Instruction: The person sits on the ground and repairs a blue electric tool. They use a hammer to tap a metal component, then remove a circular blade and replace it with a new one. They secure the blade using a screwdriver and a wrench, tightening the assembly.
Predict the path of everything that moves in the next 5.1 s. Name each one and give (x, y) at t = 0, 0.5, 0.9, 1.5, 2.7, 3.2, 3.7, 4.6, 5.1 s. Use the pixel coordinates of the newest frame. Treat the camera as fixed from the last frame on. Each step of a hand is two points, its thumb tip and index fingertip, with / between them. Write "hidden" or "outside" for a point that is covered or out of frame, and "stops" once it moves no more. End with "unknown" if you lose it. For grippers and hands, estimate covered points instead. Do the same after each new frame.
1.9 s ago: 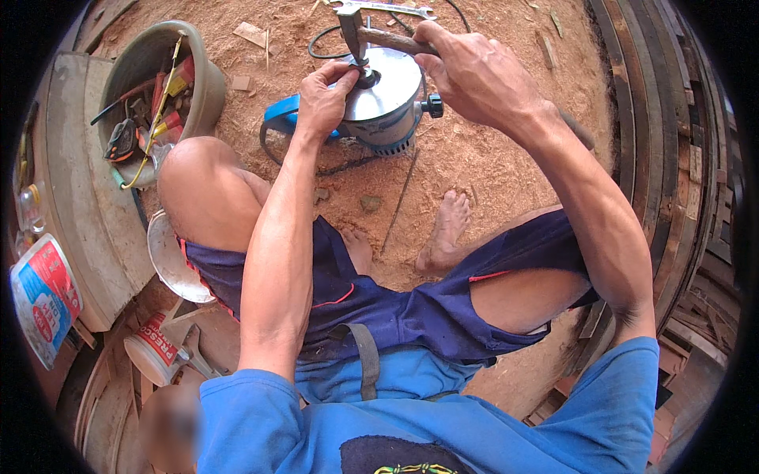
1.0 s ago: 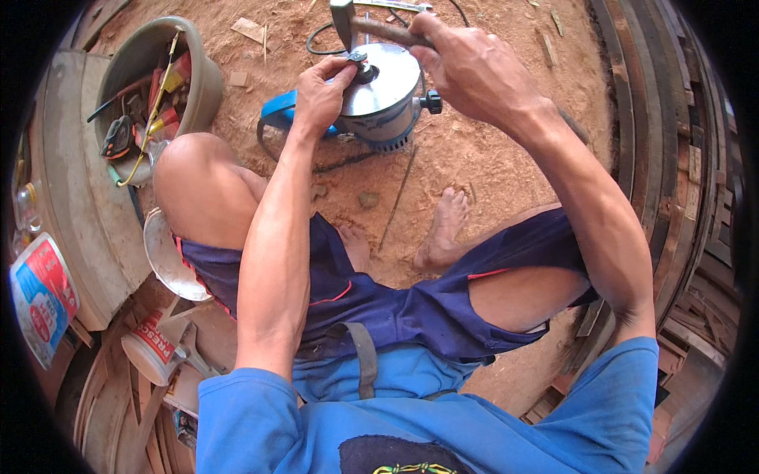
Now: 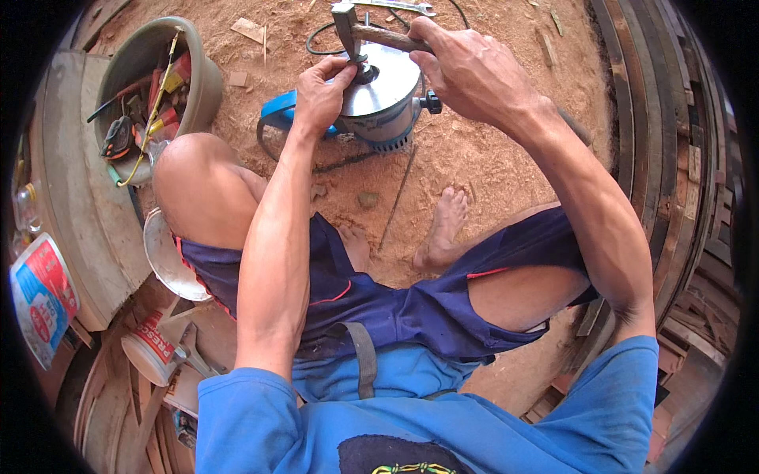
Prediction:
blue and silver electric router: (378, 100) (378, 100) (378, 100) (378, 100) (390, 112) (405, 119) (407, 120) (404, 117) (381, 103)
hammer with dark handle: (448, 53) (447, 42) (448, 48) (481, 40) (501, 100) stops
small dark router bit: (358, 60) (357, 57) (358, 58) (355, 57) (397, 93) (403, 106) (407, 106) (402, 98) (347, 78)
left hand: (354, 66)/(360, 63) (353, 65)/(359, 62) (354, 65)/(361, 63) (368, 73)/(358, 65) (409, 108)/(385, 96) (416, 116)/(393, 109) (417, 118)/(401, 104) (408, 114)/(392, 97) (372, 79)/(360, 68)
right hand: (421, 51)/(424, 35) (418, 47)/(424, 34) (420, 49)/(424, 37) (461, 35)/(465, 29) (413, 78)/(422, 68) (407, 98)/(419, 108) (410, 102)/(423, 108) (445, 82)/(447, 97) (390, 191)/(403, 197)

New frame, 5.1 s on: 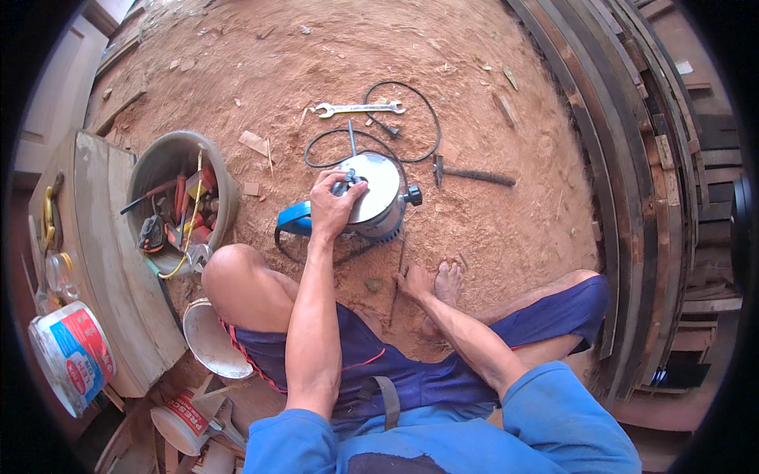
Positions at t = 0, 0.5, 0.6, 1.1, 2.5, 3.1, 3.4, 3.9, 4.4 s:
blue and silver electric router: (372, 204) (364, 199) (359, 199) (348, 203) (359, 205) (349, 205) stops
long thin metal rod: (397, 282) (419, 246) (425, 234) (421, 240) (425, 205) (425, 208) (425, 227) (423, 227) (431, 227)
small dark router bit: (343, 186) (332, 178) (330, 176) (317, 171) (330, 182) (324, 177) (314, 174) stops
left hand: (363, 185)/(352, 176) (347, 176)/(334, 173) (342, 174)/(331, 172) (325, 167)/(318, 171) (329, 169)/(323, 173) (325, 164)/(318, 169) (314, 160)/(309, 164) stops
right hand: (393, 274)/(405, 277) (426, 247)/(431, 244) (421, 258)/(423, 251) (404, 251)/(404, 245) (411, 229)/(398, 212) (412, 229)/(406, 223) (417, 245)/(419, 245) (423, 243)/(426, 246) (425, 245)/(426, 244)

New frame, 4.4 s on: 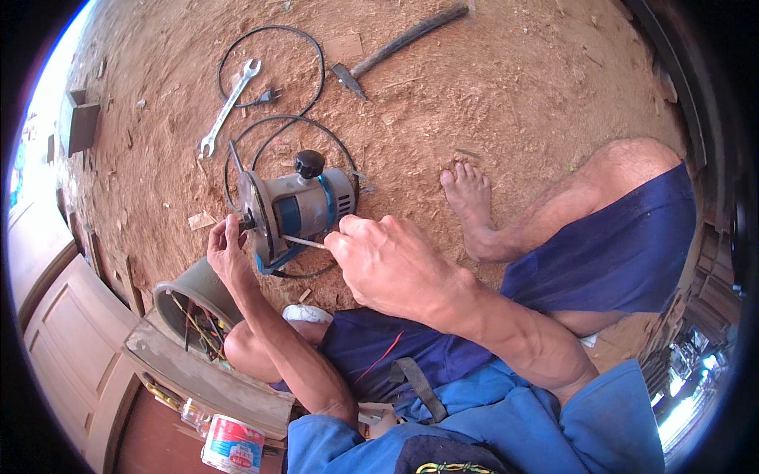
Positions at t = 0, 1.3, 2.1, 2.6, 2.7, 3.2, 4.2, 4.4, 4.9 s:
long thin metal rod: (325, 246) (358, 256) (362, 242) (361, 250) (361, 250) (362, 246) (349, 329) (312, 383) (287, 409)
left hand: (228, 217)/(232, 219) (255, 204)/(256, 213) (264, 206)/(238, 205) (266, 203)/(239, 205) (265, 202)/(243, 201) (260, 203)/(236, 203) (220, 274)/(215, 245) (236, 388)/(228, 366) (283, 426)/(279, 423)
right hand: (345, 258)/(348, 252) (329, 252)/(328, 243) (323, 234)/(320, 235) (325, 240)/(321, 242) (324, 240)/(321, 242) (325, 237)/(321, 239) (283, 325)/(269, 296) (282, 388)/(278, 375) (319, 375)/(317, 366)

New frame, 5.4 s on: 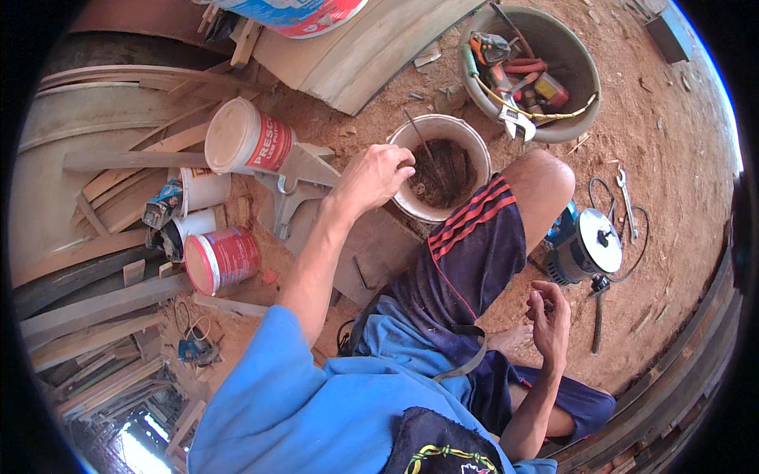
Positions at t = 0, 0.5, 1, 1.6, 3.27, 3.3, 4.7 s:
blue and silver electric router: (584, 246) (584, 246) (584, 246) (584, 246) (562, 230) (563, 230) (567, 238)
small metal hex key: (361, 275) (361, 275) (361, 275) hidden (571, 246) (570, 243) (544, 218)
small dark router bit: (606, 236) (606, 236) (606, 236) (606, 236) (591, 207) (592, 209) (595, 216)
left hand: (409, 170)/(407, 165) (410, 249)/(404, 241) (365, 264)/(373, 254) (356, 273)/(365, 264) (588, 207)/(581, 199) (590, 208)/(583, 201) (591, 211)/(587, 209)
right hand: (534, 291)/(532, 285) (532, 298)/(532, 293) (526, 296)/(527, 288) (519, 305)/(522, 292) (594, 295)/(588, 297) (593, 296)/(587, 298) (586, 278)/(586, 283)

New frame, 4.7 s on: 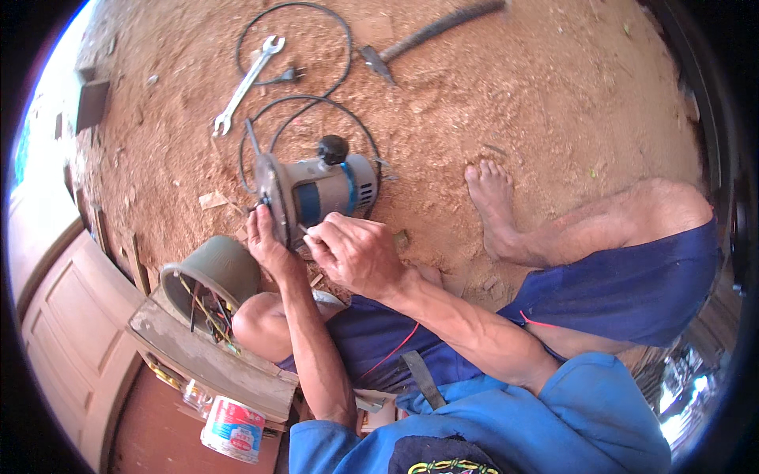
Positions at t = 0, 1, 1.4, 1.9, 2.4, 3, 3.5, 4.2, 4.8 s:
blue and silver electric router: (314, 193) (309, 181) (314, 169) (318, 168) (317, 164) (314, 168) (315, 176) stops
silver open-ended wrench: (248, 84) (248, 84) (248, 84) (248, 84) (248, 84) (248, 84) (248, 84) (253, 84) (267, 140)
small metal hex key: (306, 239) (353, 183) (350, 180) hidden hidden hidden hidden hidden hidden
small dark router bit: (260, 204) (246, 228) (244, 222) (244, 230) (241, 235) (228, 251) (216, 263) (201, 253) (194, 266)
left hand: (259, 208)/(265, 204) (282, 191)/(277, 190) (285, 176)/(283, 181) (285, 177)/(279, 178) (286, 171)/(287, 180) (285, 177)/(286, 186) (282, 183)/(282, 188) (285, 188)/(283, 194) (282, 197)/(278, 197)
right hand: (313, 239)/(320, 235) (322, 203)/(329, 213) (324, 201)/(335, 208) (325, 194)/(339, 197) (313, 208)/(327, 196) (314, 211)/(329, 190) (302, 112)/(324, 107) (275, 70)/(270, 62) (300, 114)/(301, 91)

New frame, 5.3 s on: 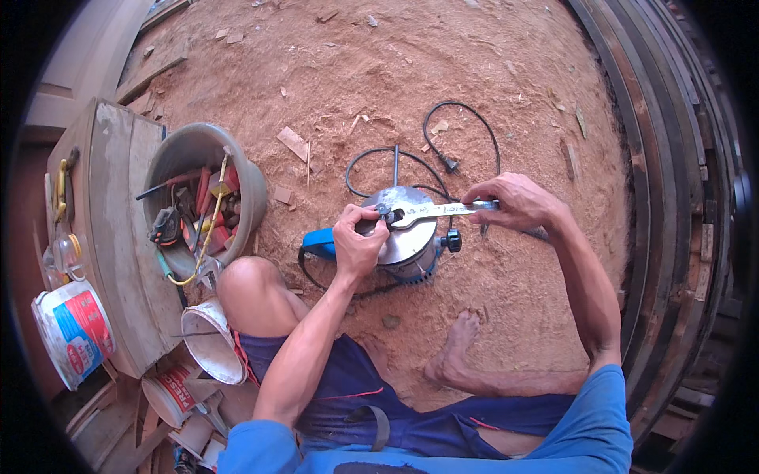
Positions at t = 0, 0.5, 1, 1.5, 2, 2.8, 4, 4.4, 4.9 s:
blue and silver electric router: (403, 235) (404, 235) (399, 234) (422, 249) (432, 271) (436, 272) (442, 272) (439, 267) (437, 267)
silver open-ended wrench: (441, 211) (436, 220) (436, 240) (467, 288) (470, 301) (462, 320) (416, 336) (465, 331) (493, 283)
small dark router bit: (383, 211) (378, 218) (404, 316) stops
left hand: (381, 222)/(377, 216) (380, 220)/(377, 215) (351, 207)/(347, 209) (386, 230)/(365, 247) (404, 297)/(391, 249) (412, 304)/(402, 258) (426, 305)/(412, 270) (424, 299)/(413, 255) (425, 293)/(409, 260)
right hand: (472, 223)/(469, 205) (462, 230)/(455, 212) (483, 252)/(466, 225) (496, 298)/(489, 274) (495, 308)/(494, 288) (481, 332)/(475, 322) (416, 335)/(406, 339) (475, 350)/(478, 349) (517, 288)/(533, 277)

